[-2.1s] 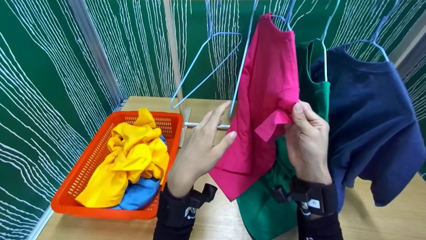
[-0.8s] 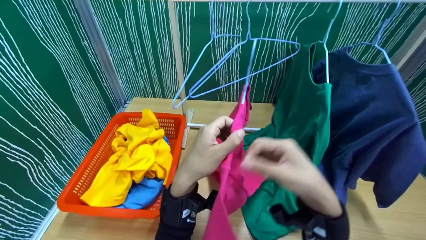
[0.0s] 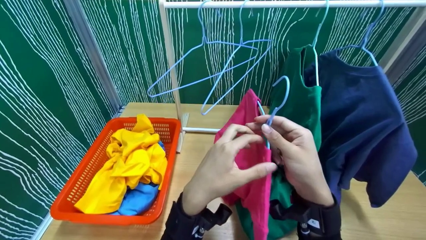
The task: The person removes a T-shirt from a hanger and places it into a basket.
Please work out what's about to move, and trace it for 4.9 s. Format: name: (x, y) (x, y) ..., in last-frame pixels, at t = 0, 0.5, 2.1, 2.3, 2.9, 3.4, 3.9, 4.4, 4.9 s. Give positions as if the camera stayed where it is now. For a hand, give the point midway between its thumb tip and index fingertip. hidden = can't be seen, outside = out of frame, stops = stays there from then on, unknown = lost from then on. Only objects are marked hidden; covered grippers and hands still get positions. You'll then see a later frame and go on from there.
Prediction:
pink T-shirt: (250, 157) (253, 158) (266, 154) (258, 157) (240, 167) (239, 168) (240, 168) (242, 166) (240, 149)
blue wire hanger: (268, 125) (281, 122) (318, 139) (320, 142) (279, 162) (310, 147) (295, 120) (282, 58) (287, 51)
left hand: (277, 151) (286, 182) (261, 194) unknown
right hand: (270, 122) (285, 116) (337, 105) (332, 111) (276, 142) (314, 130) (301, 106) (292, 30) (294, 29)

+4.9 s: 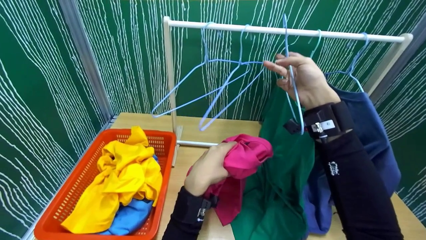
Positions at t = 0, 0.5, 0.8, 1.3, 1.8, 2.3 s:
pink T-shirt: (236, 167) (230, 162) (230, 161) (228, 160) (220, 159) hidden
blue wire hanger: (292, 87) (291, 97) (289, 90) (265, 87) stops
left hand: (246, 158) (241, 152) (239, 151) (236, 152) (225, 149) unknown
right hand: (290, 57) (283, 76) (291, 65) (321, 50) (345, 64) unknown

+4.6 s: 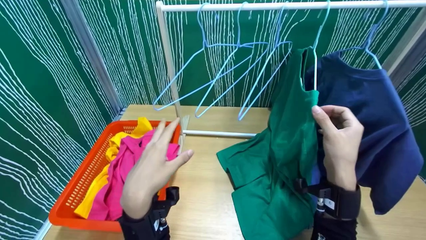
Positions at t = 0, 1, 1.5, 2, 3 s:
green T-shirt: (283, 150) (286, 145) (282, 143) (266, 141) (271, 163)
turquoise wire hanger: (315, 57) (324, 48) (338, 43) (268, 86) (326, 121)
right hand: (326, 108) (328, 103) (319, 115) (254, 168) (327, 120)

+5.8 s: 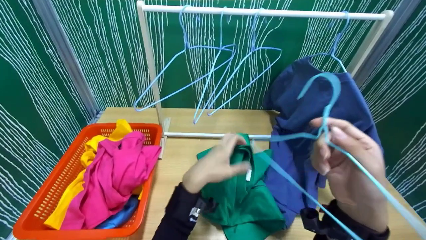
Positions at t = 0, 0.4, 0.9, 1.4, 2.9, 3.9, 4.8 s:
green T-shirt: (243, 187) (240, 181) (235, 177) (236, 163) hidden (63, 181) (63, 181)
navy blue T-shirt: (313, 127) (313, 127) (313, 127) (313, 127) (313, 127) (312, 139) (336, 124)
turquoise wire hanger: (319, 157) (324, 144) (296, 140) (296, 72) (279, 73) stops
blue wire hanger: (332, 55) (332, 55) (332, 55) (332, 55) (332, 55) (336, 54) (381, 23)
left hand: (256, 155) (260, 187) (247, 163) (243, 150) unknown
right hand: (332, 127) (321, 114) (308, 108) (311, 47) (361, 122) (365, 119) (397, 122)

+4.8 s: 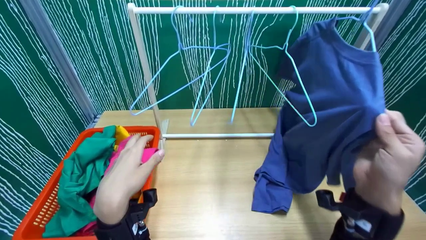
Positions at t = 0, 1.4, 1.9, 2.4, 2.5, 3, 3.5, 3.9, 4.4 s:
navy blue T-shirt: (323, 117) (267, 180) (269, 199) (273, 186) (273, 186) (258, 179) (234, 173) (201, 180) (221, 187)
blue wire hanger: (363, 21) (220, 149) (270, 153) (314, 142) (321, 141) (337, 162) (343, 167) (361, 162) (342, 155)
left hand: (168, 141) (235, 187) (266, 209) (265, 181) (264, 187) (233, 159) (181, 132) (156, 128) (221, 138)
right hand: (382, 112) (243, 224) (263, 161) (316, 135) (330, 130) (355, 152) (371, 169) (409, 168) (373, 156)

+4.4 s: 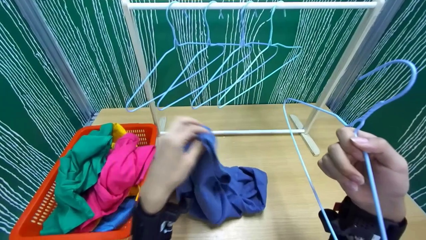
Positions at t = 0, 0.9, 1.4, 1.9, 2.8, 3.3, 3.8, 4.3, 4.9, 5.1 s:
navy blue T-shirt: (216, 183) (221, 190) (168, 182) (101, 172) (93, 180) stops
blue wire hanger: (336, 150) (336, 151) (339, 150) (333, 153) (282, 141) (287, 133) (295, 83) (340, 83) (332, 69) (337, 70)
left hand: (217, 135) (241, 190) unknown
right hand: (367, 150) (364, 150) (364, 149) (358, 150) (289, 140) (284, 136) (271, 139) (330, 110) (332, 98) (335, 98)

